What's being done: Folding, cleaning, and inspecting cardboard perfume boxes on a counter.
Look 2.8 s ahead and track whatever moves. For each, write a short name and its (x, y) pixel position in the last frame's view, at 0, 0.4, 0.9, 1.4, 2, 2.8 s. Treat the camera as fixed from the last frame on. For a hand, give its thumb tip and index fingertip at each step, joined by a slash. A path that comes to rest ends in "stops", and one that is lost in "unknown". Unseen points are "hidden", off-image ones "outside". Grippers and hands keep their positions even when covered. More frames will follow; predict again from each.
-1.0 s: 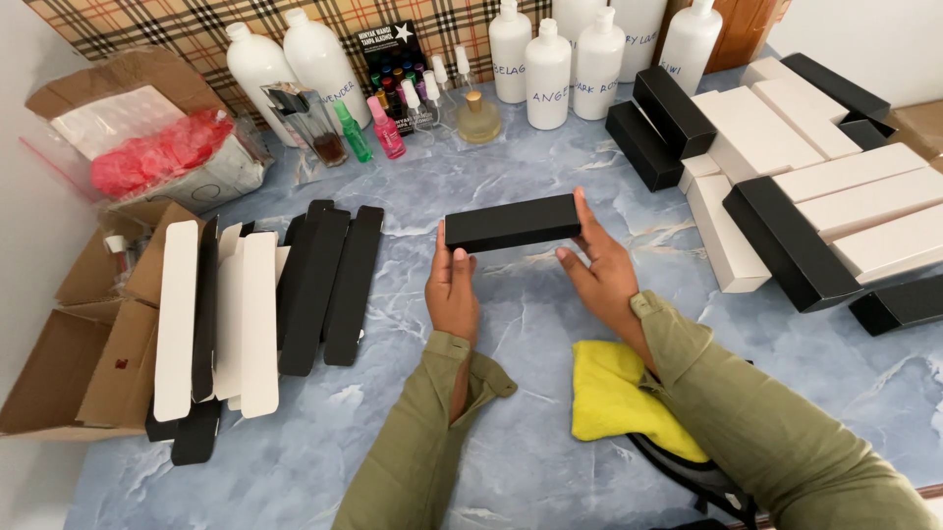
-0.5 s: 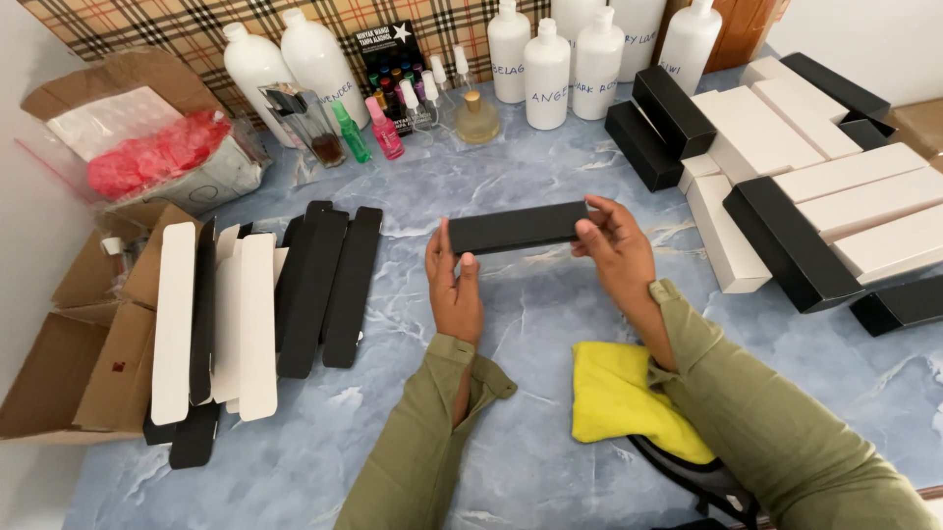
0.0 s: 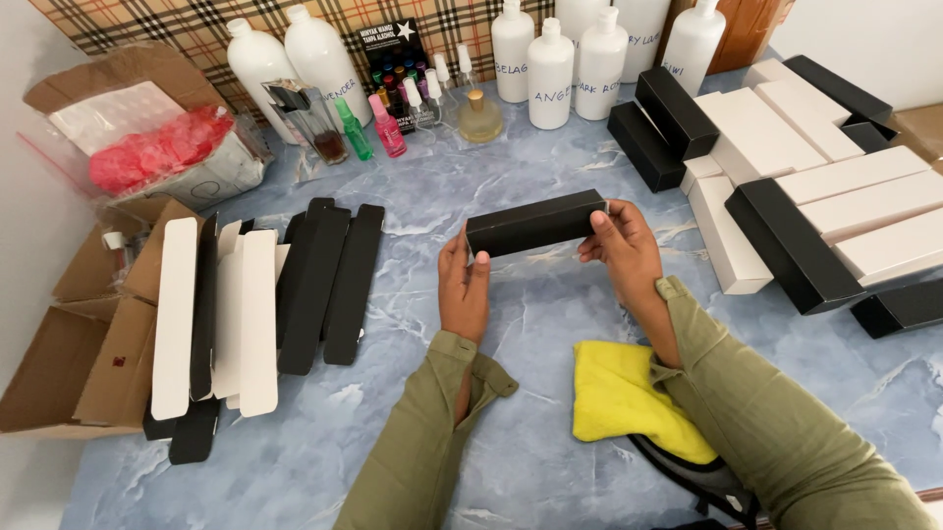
long black cardboard perfume box: (536, 222) (544, 225) (542, 229) (534, 228) (539, 229) (537, 247)
left hand: (481, 256)/(465, 225) (481, 257)/(453, 222) (481, 256)/(475, 225) (466, 246)/(464, 227) (483, 254)/(474, 232) (512, 273)/(503, 243)
right hand: (598, 211)/(596, 206) (609, 204)/(601, 208) (605, 206)/(601, 217) (602, 209)/(596, 199) (600, 216)/(602, 196) (562, 260)/(582, 208)

